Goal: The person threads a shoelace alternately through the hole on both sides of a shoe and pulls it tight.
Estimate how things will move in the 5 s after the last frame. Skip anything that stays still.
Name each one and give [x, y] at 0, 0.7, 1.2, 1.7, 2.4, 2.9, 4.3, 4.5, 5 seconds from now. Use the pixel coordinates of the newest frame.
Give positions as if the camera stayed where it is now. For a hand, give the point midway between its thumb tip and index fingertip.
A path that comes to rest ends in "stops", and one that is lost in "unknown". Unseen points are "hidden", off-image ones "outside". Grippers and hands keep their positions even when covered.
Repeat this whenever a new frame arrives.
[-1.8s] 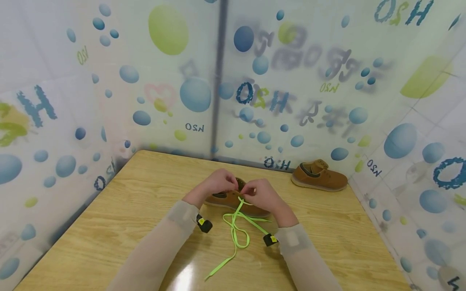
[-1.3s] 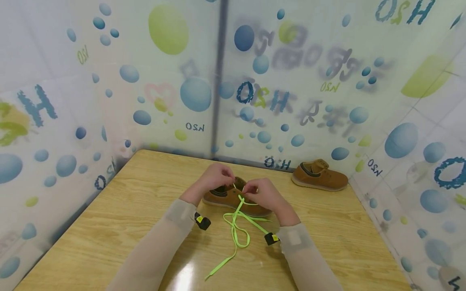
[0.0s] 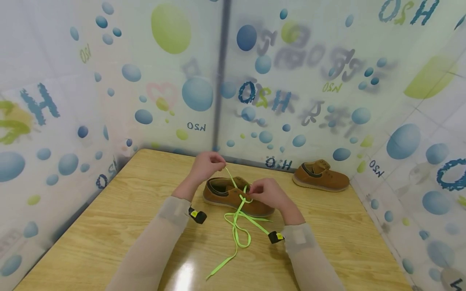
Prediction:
left hand: [221, 164] [214, 158] [208, 155] [204, 155] [200, 154] [197, 156] [202, 164] [207, 163] [230, 188]
right hand: [246, 196] [244, 200] [243, 200] [243, 200] [243, 200] [243, 200] [244, 200] [244, 200] [239, 202]

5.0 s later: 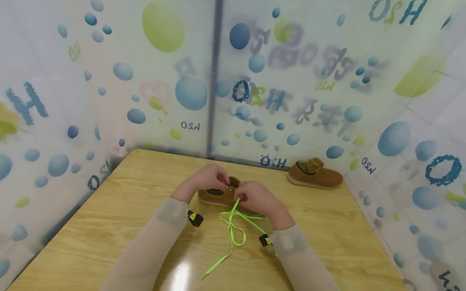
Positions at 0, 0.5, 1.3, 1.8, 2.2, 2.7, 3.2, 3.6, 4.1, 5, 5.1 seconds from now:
neon green shoelace: [234, 209] [234, 208] [247, 189] [257, 178] [266, 178] [270, 187] [267, 198] [251, 202] [243, 207] stops
left hand: [225, 187] [225, 188] [225, 188] [225, 188] [225, 187] [225, 187] [230, 175] [231, 179] [233, 182] stops
right hand: [234, 201] [232, 203] [241, 179] [269, 163] [294, 154] [299, 157] [288, 159] [259, 169] [248, 180] [243, 184] [242, 184]

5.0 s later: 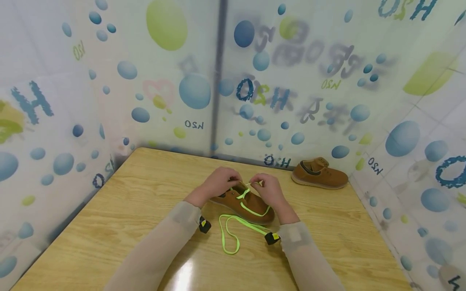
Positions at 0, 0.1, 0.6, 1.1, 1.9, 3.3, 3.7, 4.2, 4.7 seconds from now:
neon green shoelace: [245, 207] [245, 207] [245, 206] [245, 204] [245, 203] [244, 195] stops
left hand: [237, 183] [237, 183] [238, 183] [237, 181] [237, 186] [234, 175] [231, 169] [228, 165] [227, 162]
right hand: [246, 184] [246, 184] [242, 184] [241, 186] [242, 183] [243, 183] [243, 183] [249, 194] [246, 192]

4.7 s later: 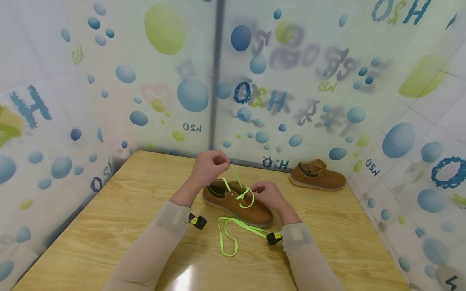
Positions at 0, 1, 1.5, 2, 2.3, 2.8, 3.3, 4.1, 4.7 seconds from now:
left hand: [225, 164] [218, 157] [212, 151] [211, 149] [211, 149] [210, 149] [213, 154] [229, 168] [236, 175]
right hand: [244, 194] [243, 191] [244, 190] [244, 190] [244, 190] [244, 190] [244, 191] [239, 175] [240, 177]

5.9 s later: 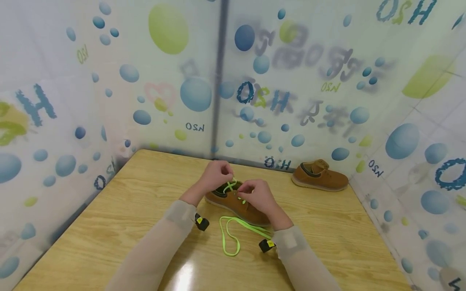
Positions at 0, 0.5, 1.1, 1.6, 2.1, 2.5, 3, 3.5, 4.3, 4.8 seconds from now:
neon green shoelace: [232, 186] [232, 189] [236, 192] [237, 193] [237, 193] [239, 192] [240, 192] [243, 191] [250, 183] [249, 188]
left hand: [228, 175] [228, 184] [227, 191] [229, 190] [230, 194] [230, 193] [228, 192] [231, 190] stops
right hand: [233, 193] [233, 194] [233, 194] [233, 194] [232, 194] [232, 195] [233, 192] [241, 184] [261, 171] [261, 182]

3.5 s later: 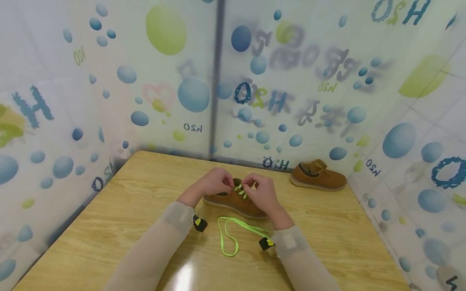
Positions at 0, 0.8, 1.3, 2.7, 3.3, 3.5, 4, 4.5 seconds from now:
neon green shoelace: [241, 191] [247, 183] [247, 188] [236, 195] stops
left hand: [229, 190] [230, 189] [230, 189] [230, 191] [229, 194] [230, 195] [231, 193] [223, 173]
right hand: [238, 184] [258, 171] [258, 182] [247, 187] [244, 184] stops

